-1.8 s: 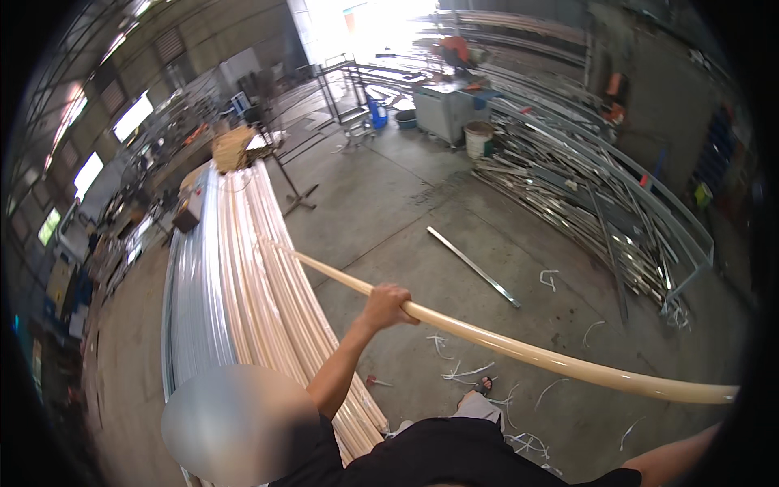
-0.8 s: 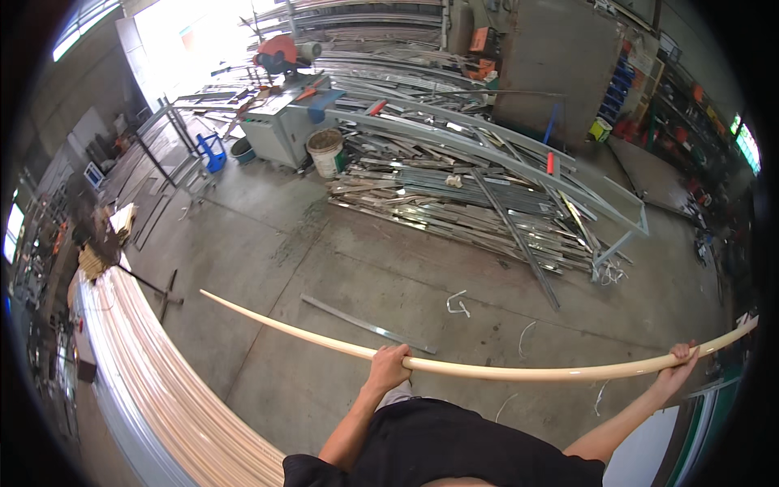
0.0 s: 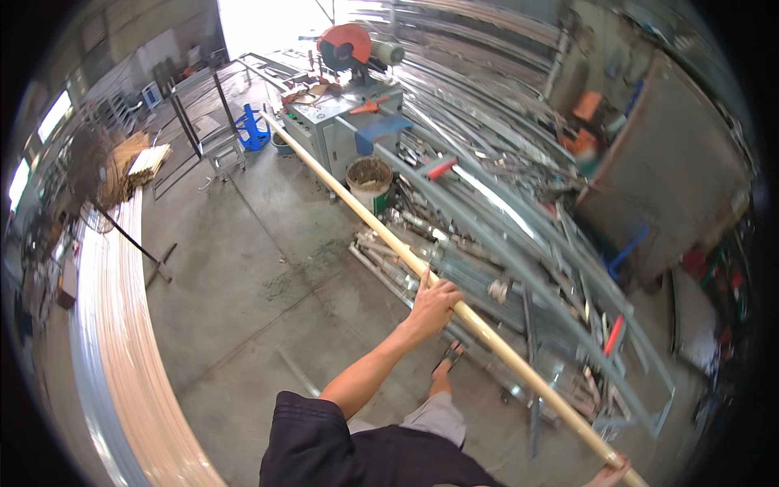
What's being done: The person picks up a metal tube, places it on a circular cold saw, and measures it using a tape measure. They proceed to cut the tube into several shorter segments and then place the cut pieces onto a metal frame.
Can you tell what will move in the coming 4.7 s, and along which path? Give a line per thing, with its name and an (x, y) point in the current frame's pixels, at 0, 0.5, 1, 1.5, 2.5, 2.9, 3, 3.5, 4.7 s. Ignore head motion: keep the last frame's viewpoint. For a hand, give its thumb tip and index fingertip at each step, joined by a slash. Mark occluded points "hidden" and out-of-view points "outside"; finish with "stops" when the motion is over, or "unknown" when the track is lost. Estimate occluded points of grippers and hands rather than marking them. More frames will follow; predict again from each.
long beige metal tube: (469, 317) (515, 198) (499, 185) (489, 194) (429, 161) stops
brown cardboard sheet: hidden (319, 91) (319, 91) (319, 91) (319, 91) (319, 91) (319, 91) (319, 91) (332, 99)
left hand: (449, 310)/(460, 303) (505, 193)/(511, 189) (490, 177)/(496, 177) (479, 180)/(481, 181) (385, 300)/(374, 295) (331, 366)/(330, 372) (327, 338)/(327, 343) (265, 256)/(267, 257) (222, 136)/(222, 138)
right hand: (627, 459)/(624, 453) (643, 312)/(637, 309) (622, 296)/(616, 294) (591, 291)/(586, 293) (567, 273)/(560, 279) (420, 234)/(421, 235) (410, 232)/(412, 234) (351, 196)/(355, 198) (320, 95)/(327, 90)

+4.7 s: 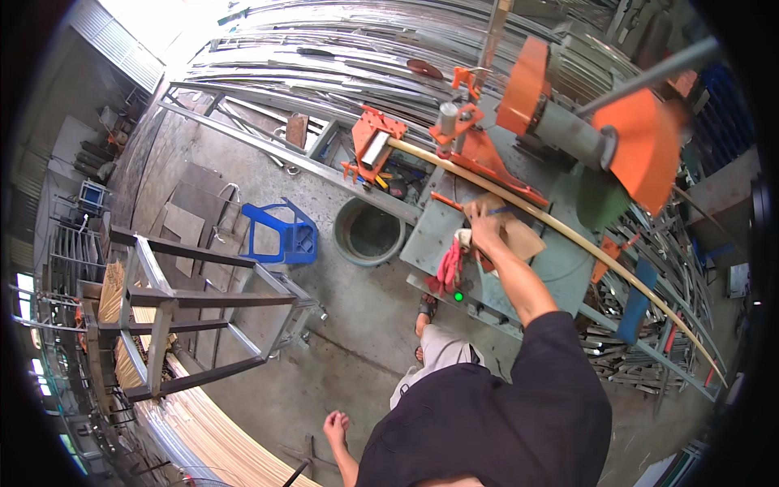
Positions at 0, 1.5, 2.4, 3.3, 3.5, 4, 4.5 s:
long beige metal tube: (627, 275) (627, 275) (627, 275) (627, 275) (627, 275) (640, 243) (632, 251)
brown cardboard sheet: (511, 231) (320, 130) (332, 134) stops
blue pen: (498, 211) (310, 121) hidden hidden hidden hidden hidden
left hand: (339, 414)/(340, 412) (312, 138)/(316, 136) (314, 257)/(314, 261) (348, 269)/(349, 267) (389, 184)/(398, 169) (411, 155)/(417, 152) (410, 154)/(417, 151)
right hand: (476, 223)/(478, 200) (322, 161)/(326, 148) (442, 334)/(439, 339) (474, 313)/(477, 320) (476, 317)/(478, 324) (479, 331)/(480, 334) (505, 349)/(506, 354)

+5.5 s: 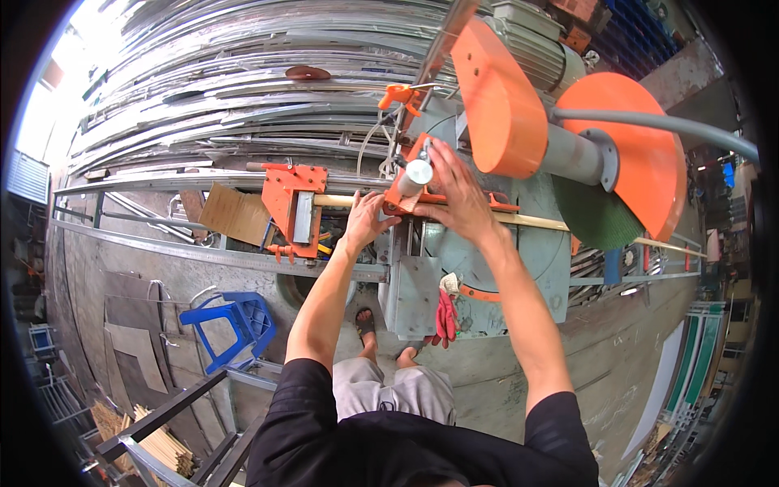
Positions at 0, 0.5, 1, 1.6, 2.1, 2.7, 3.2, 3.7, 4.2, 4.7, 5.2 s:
long beige metal tube: (562, 225) (559, 222) (555, 223) (563, 226) (563, 226) (563, 226) (563, 226) (563, 226) (620, 239) (556, 223) (556, 224)
orange clamp arm with silver cylinder: (414, 175) (414, 175) (414, 175) (414, 175) (415, 172) (408, 166) (402, 161) stops
left hand: (399, 219)/(391, 198) (380, 223)/(384, 198) (343, 224)/(347, 192) (394, 226)/(375, 189) (420, 199)/(407, 183) (405, 197)/(403, 182) (399, 194)/(396, 176) (396, 191)/(391, 178) (347, 214)/(351, 194) (339, 208)/(339, 202) (340, 209)/(342, 201)
right hand: (420, 210)/(433, 152) (469, 258)/(472, 256) (481, 332)/(483, 338) (486, 330)/(493, 332) (434, 166)/(425, 126) (430, 170)/(435, 134) (427, 177)/(436, 140) (452, 217)/(469, 181) (488, 356)/(492, 357) (481, 337)/(481, 336) (485, 339)/(485, 338)

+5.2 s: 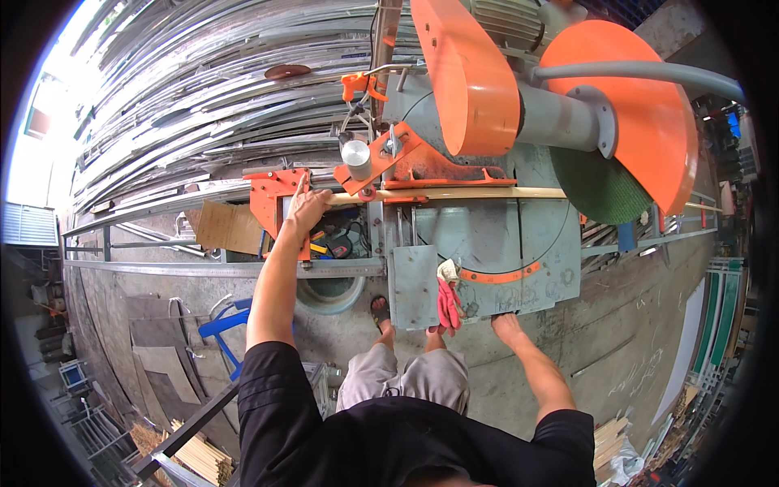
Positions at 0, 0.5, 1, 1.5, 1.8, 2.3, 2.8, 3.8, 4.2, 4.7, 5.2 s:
long beige metal tube: (557, 194) (633, 207) (634, 225) stops
orange circular saw head with handle: (621, 119) (621, 119) (621, 119) (621, 119) (621, 119) (621, 119) (621, 119) (579, 168) (568, 174) (563, 174) (556, 177)
left hand: (328, 205)/(328, 197) (320, 197)/(326, 191) (321, 238)/(319, 213) (355, 426)/(353, 416) (376, 414)/(367, 409) (388, 383)/(383, 384) (355, 370)/(355, 367) (373, 377)/(372, 374) (361, 387)/(360, 384) (365, 392)/(364, 389) (362, 397)/(361, 393)
right hand: (496, 319)/(497, 318) (492, 351)/(495, 352) (498, 354)/(501, 355) (530, 301)/(529, 304) (529, 298)/(527, 301) (729, 255)/(717, 248) unknown

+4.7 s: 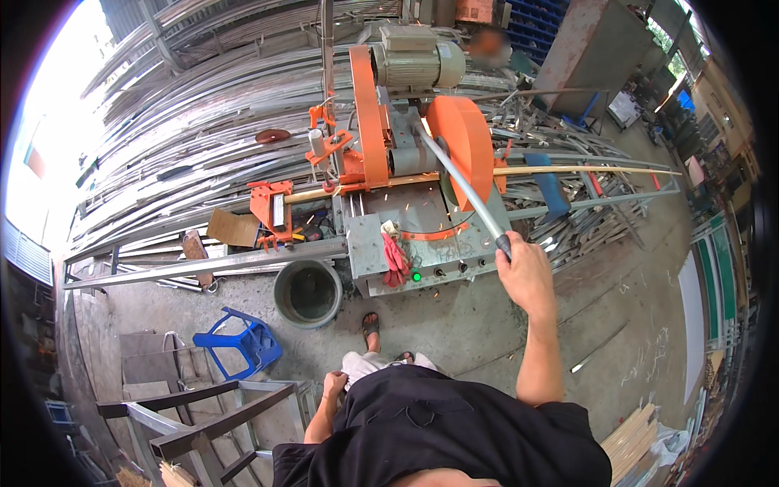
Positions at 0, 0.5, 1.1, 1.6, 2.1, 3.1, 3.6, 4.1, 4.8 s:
long beige metal tube: (529, 170) (529, 170) (529, 170) (529, 170) (529, 170) (560, 185) (556, 191) stops
short beige tube piece: hidden hidden hidden (349, 138) (349, 110) (396, 121) (362, 107) (298, 197) (164, 247)
orange circular saw head with handle: (460, 150) (459, 156) (458, 154) (457, 89) stops
left hand: (345, 375)/(345, 375) (343, 380)/(343, 380) (338, 372)/(338, 372) (313, 300)/(312, 301) (308, 209)/(310, 202) (317, 201)/(324, 195) (324, 206)/(326, 197) (276, 301)/(268, 299) (200, 297)/(198, 299)
right hand: (502, 251)/(511, 239) (494, 267)/(503, 252) (496, 260)/(506, 249) outside unknown

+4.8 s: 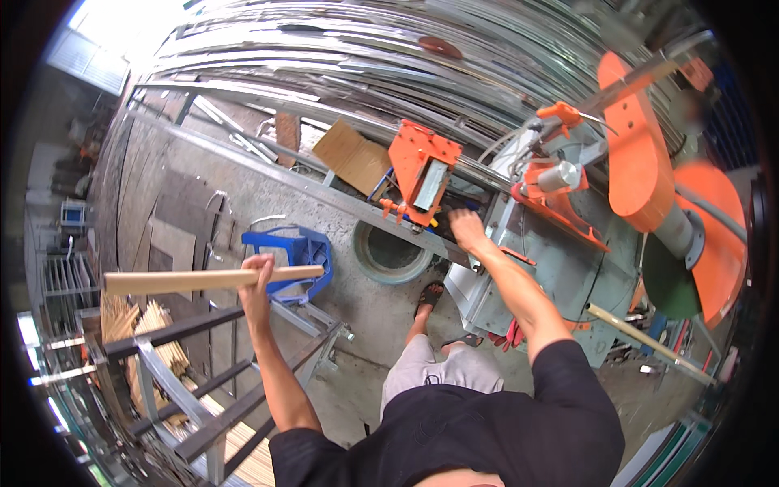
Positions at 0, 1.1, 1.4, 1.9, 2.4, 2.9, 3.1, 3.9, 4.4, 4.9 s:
tape measure: (455, 219) (528, 386) (523, 399) (539, 432) (521, 444) (506, 440) (500, 435) (482, 442) stops
left hand: (271, 265)/(268, 263) (513, 376)/(512, 357) (519, 391)/(524, 372) (345, 360)/(344, 344) (377, 389)/(388, 371) (422, 428)/(444, 411) (425, 433)/(454, 415) (462, 455)/(478, 439) (470, 466)/(485, 446) (474, 447)/(488, 431)
right hand: (456, 229)/(453, 217) (529, 385)/(521, 361) (533, 382)/(514, 361) (536, 380)/(535, 368) (520, 392)/(518, 386) (508, 385)/(507, 378) (501, 378)/(501, 372) (489, 382)/(485, 377) stops

